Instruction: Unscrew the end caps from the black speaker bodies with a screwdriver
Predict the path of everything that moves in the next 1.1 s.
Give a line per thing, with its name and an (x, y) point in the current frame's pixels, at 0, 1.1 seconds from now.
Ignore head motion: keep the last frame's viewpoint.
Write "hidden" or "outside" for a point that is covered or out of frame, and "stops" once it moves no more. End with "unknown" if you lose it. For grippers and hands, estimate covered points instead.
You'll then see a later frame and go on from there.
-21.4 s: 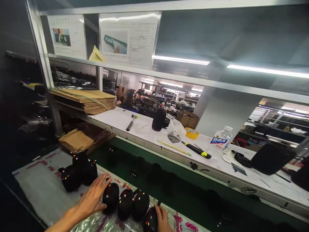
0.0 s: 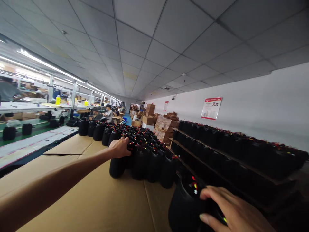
black speaker body: (118, 163) (127, 164)

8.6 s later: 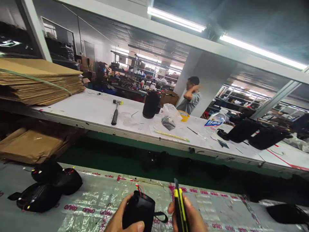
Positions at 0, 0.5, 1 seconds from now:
yellow and black utility knife: (181, 208) (169, 230) outside

